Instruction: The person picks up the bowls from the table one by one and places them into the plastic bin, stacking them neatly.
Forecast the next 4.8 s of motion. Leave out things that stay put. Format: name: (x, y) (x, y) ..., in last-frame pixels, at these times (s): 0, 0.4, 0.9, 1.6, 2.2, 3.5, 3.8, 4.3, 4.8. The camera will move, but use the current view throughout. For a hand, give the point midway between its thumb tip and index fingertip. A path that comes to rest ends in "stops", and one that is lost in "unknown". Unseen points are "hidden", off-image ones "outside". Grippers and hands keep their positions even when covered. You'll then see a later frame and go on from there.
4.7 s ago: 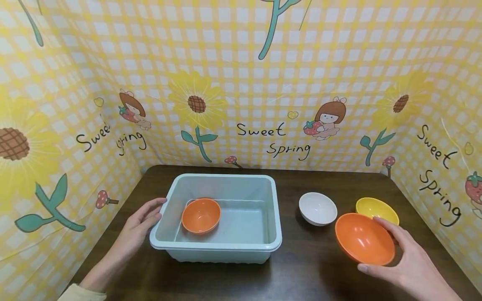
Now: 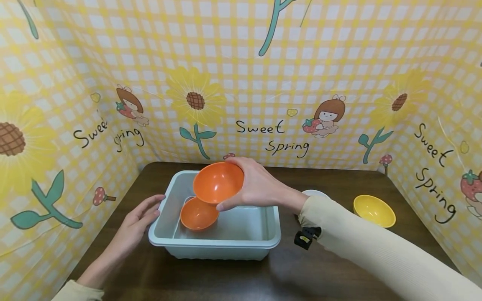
orange plastic bowl: (218, 183) (209, 182) (204, 180) (198, 189) (198, 196) (197, 208) stops
right hand: (214, 181) (205, 181) (199, 179) (194, 188) (192, 198) (194, 206) (194, 207) stops

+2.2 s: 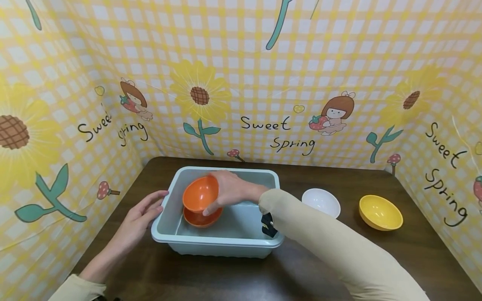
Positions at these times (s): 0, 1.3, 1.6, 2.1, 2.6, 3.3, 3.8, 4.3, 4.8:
orange plastic bowl: (202, 193) (201, 205) stops
right hand: (196, 195) (197, 202) (197, 203) (197, 205) (198, 206) (199, 207) (200, 196) (203, 192) (208, 188)

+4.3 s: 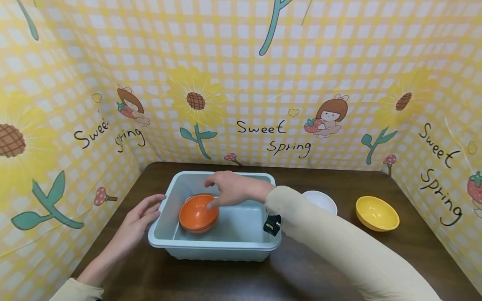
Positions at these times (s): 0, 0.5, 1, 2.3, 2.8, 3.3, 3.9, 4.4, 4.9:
right hand: (199, 195) (204, 191) (215, 190) (256, 192) (273, 200) (287, 207) (306, 209) (311, 206) (309, 206)

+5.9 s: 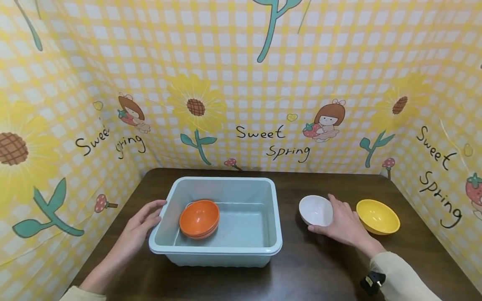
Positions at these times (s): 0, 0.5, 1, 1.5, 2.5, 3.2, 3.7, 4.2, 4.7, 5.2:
white plastic bowl: (317, 212) (317, 212) (318, 213) (319, 212) (319, 211) (319, 209) (318, 208) (313, 207) (308, 203) (297, 199)
right hand: (309, 209) (309, 208) (310, 209) (311, 208) (310, 206) (310, 205) (310, 203) (305, 202) (300, 198) (290, 195)

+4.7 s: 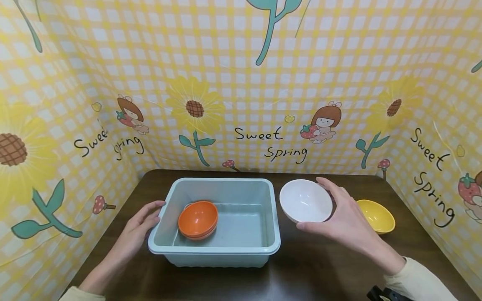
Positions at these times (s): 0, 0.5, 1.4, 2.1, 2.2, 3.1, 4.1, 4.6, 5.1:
white plastic bowl: (306, 202) (295, 198) (269, 191) (251, 180) (247, 180) (220, 184) (204, 192) (199, 196) (196, 200)
right hand: (298, 198) (288, 195) (262, 189) (244, 178) (240, 179) (213, 183) (200, 188) (196, 193) (192, 198)

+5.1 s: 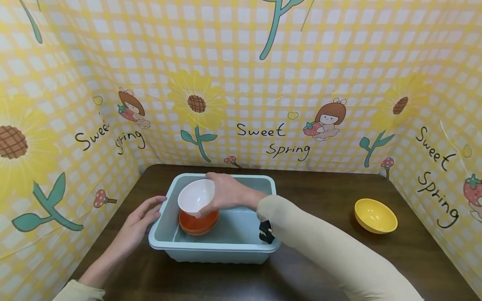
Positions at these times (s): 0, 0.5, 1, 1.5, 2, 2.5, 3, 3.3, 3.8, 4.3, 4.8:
white plastic bowl: (197, 196) (196, 202) (195, 206) (195, 208) (194, 211) stops
right hand: (193, 195) (191, 201) (191, 204) (192, 208) (191, 210) (191, 211) (192, 213) (194, 211) (196, 204) (200, 199) (213, 196)

